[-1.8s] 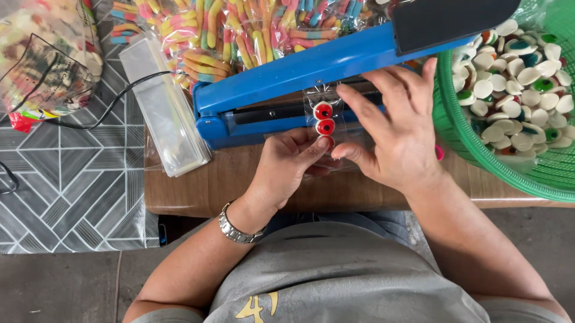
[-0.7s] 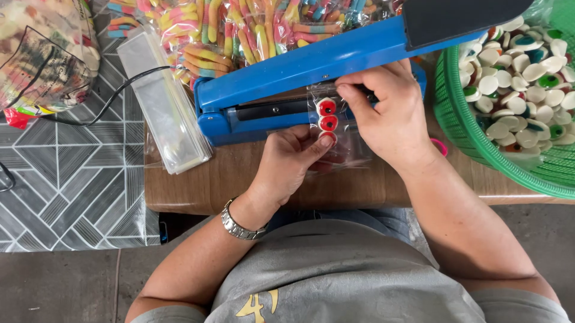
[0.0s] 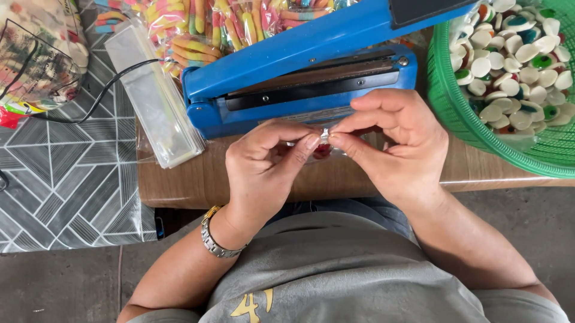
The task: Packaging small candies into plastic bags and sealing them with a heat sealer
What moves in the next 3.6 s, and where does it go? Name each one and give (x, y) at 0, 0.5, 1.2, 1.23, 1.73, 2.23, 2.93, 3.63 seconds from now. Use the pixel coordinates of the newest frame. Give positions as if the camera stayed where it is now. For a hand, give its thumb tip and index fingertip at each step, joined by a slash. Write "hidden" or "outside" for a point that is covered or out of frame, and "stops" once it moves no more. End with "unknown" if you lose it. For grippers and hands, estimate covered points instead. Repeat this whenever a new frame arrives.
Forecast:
clear bag of red eyeball candies: (323, 146) (322, 146) (319, 131) (321, 131) hidden hidden hidden hidden
left hand: (316, 139)/(316, 139) (310, 136)/(297, 144) (319, 139)/(312, 134) (320, 141)/(313, 136) (324, 157)/(317, 172) (265, 185)/(259, 188) (323, 161)/(328, 155) (309, 148)/(320, 134)
right hand: (328, 136)/(359, 103) (329, 159)/(329, 115) (316, 161)/(322, 143) (318, 161)/(323, 145) (569, 9)/outside (439, 145)/(421, 129) (386, 172)/(382, 156) (347, 137)/(347, 138)

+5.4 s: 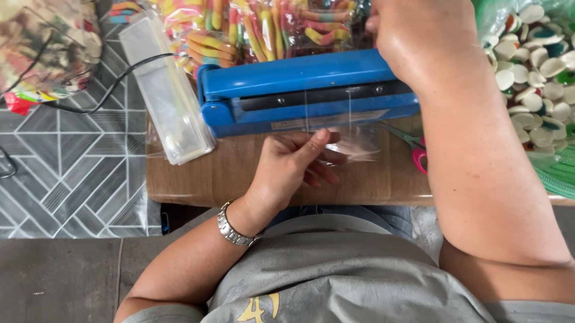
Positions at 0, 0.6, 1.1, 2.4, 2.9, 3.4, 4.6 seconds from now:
blue heat sealer: (319, 90) (327, 88) (323, 92) (325, 79) stops
left hand: (326, 130)/(341, 139) (339, 153)/(346, 139) (334, 148)/(344, 138) (327, 142)/(337, 138) (327, 144)/(334, 143) (323, 141)/(332, 146) (322, 150)/(332, 139)
right hand: (384, 23)/(380, 23) (365, 8)/(376, 34) (355, 14)/(379, 34) (391, 104)/(378, 82) (312, 165)/(311, 84) (309, 163)/(309, 77) (305, 156)/(308, 78)

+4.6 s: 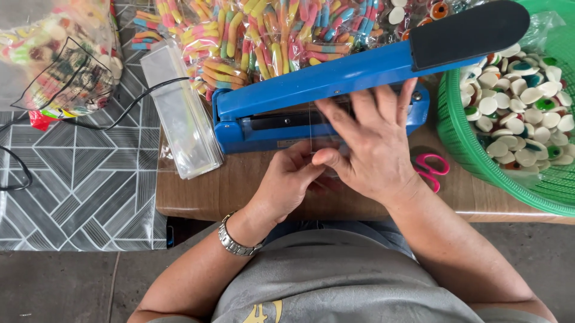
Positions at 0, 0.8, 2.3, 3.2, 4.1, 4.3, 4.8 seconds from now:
small clear plastic bag: (324, 136) (327, 140) (332, 197) (341, 207) (354, 197) stops
green eyeball candy: (471, 112) (471, 112) (471, 112) (486, 121) (412, 154) (392, 170) (388, 177)
left hand: (327, 161)/(336, 151) (333, 152)/(339, 146) (326, 186)/(334, 188) (343, 196)/(348, 196) (356, 186)/(358, 193) (358, 188)/(357, 197) (358, 191)/(366, 181)
right hand: (315, 163)/(317, 95) (333, 117)/(337, 117) (478, 146)/(476, 156) (490, 133)/(477, 117) (413, 155)/(399, 139) (392, 174)/(392, 160) (388, 177)/(387, 169)

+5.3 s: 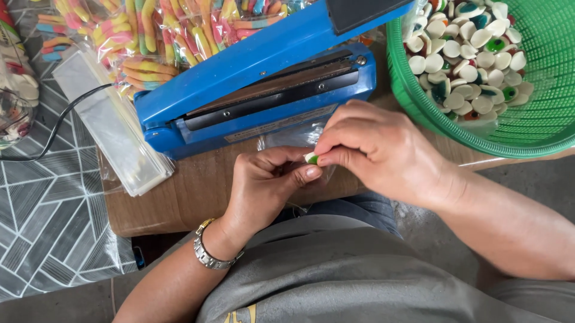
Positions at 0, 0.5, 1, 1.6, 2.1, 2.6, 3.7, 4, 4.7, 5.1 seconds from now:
small clear plastic bag: (305, 182) (308, 189) (322, 212) (302, 200) (297, 169) (295, 174) (296, 175) (299, 184) (296, 162) (302, 174)
green eyeball candy: (313, 160) (309, 151) (321, 170) (304, 173) (302, 163) (295, 167) (296, 171) (301, 172) (299, 169) (296, 162)
left hand: (318, 172)/(320, 159) (308, 165)/(315, 146) (306, 177)/(311, 158) (298, 158)/(301, 159) (310, 183)/(303, 161) (314, 174)/(306, 154) (315, 180)/(307, 164) (289, 153)/(301, 126) (281, 149)/(295, 130) (306, 168)/(302, 155)
right hand: (315, 159)/(319, 153) (314, 153)/(314, 145) (318, 162)/(322, 160) (305, 168)/(308, 164) (305, 162)/(310, 157) (301, 160)/(311, 161) (305, 172)/(299, 162) (311, 165)/(300, 155) (304, 177)/(300, 160) (303, 162)/(297, 159)

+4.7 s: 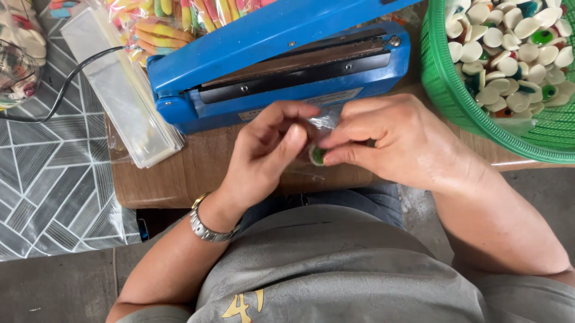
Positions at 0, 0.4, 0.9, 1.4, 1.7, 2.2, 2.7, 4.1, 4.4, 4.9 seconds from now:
small clear plastic bag: (314, 148) (317, 161) (312, 159) (313, 157) (312, 153) (312, 154) (323, 149) (316, 165) (310, 176) (321, 169)
green eyeball candy: (317, 155) (312, 148) (314, 152) (315, 157) (310, 154) (300, 167) (309, 154) hidden (303, 185) (307, 184)
left hand: (300, 132)/(316, 114) (322, 155)/(319, 141) (315, 142)/(313, 140) (318, 146)/(315, 141) (317, 137)/(316, 132) (319, 145)/(322, 134) (320, 165)/(315, 130) (322, 173)/(325, 143) (324, 174)/(319, 165) (318, 194)/(323, 172)
right hand: (321, 164)/(318, 146) (320, 148)/(314, 145) (319, 146)/(319, 143) (325, 151)/(309, 143) (327, 142)/(318, 144) (321, 159)/(330, 163) (329, 159)/(315, 150) (313, 157)/(310, 172) (304, 174)/(319, 182) (331, 168)/(360, 178)

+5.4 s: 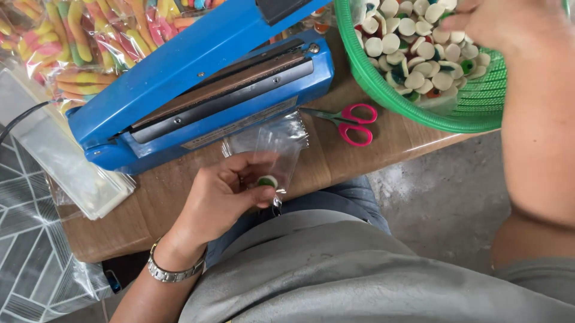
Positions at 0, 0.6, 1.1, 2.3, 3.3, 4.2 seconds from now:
small clear plastic bag: (274, 166) (286, 172) (287, 175) (281, 169) (280, 166) (285, 164)
green eyeball candy: (447, 18) (324, 119) (307, 144) (292, 165) (278, 174) (281, 171)
green eyeball candy: (468, 66) (468, 66) (468, 66) (468, 66) hidden (483, 56)
left hand: (273, 190)/(277, 155) (276, 197)/(276, 148) (280, 202)/(280, 153) (283, 194)/(277, 147) (278, 197)/(272, 156) (283, 194)/(278, 156)
right hand: (438, 30)/(459, 22) (328, 131)/(307, 105) (316, 149)/(293, 135) (291, 170)/(279, 158) (399, 70)/(395, 55) (474, 65)/(476, 46)

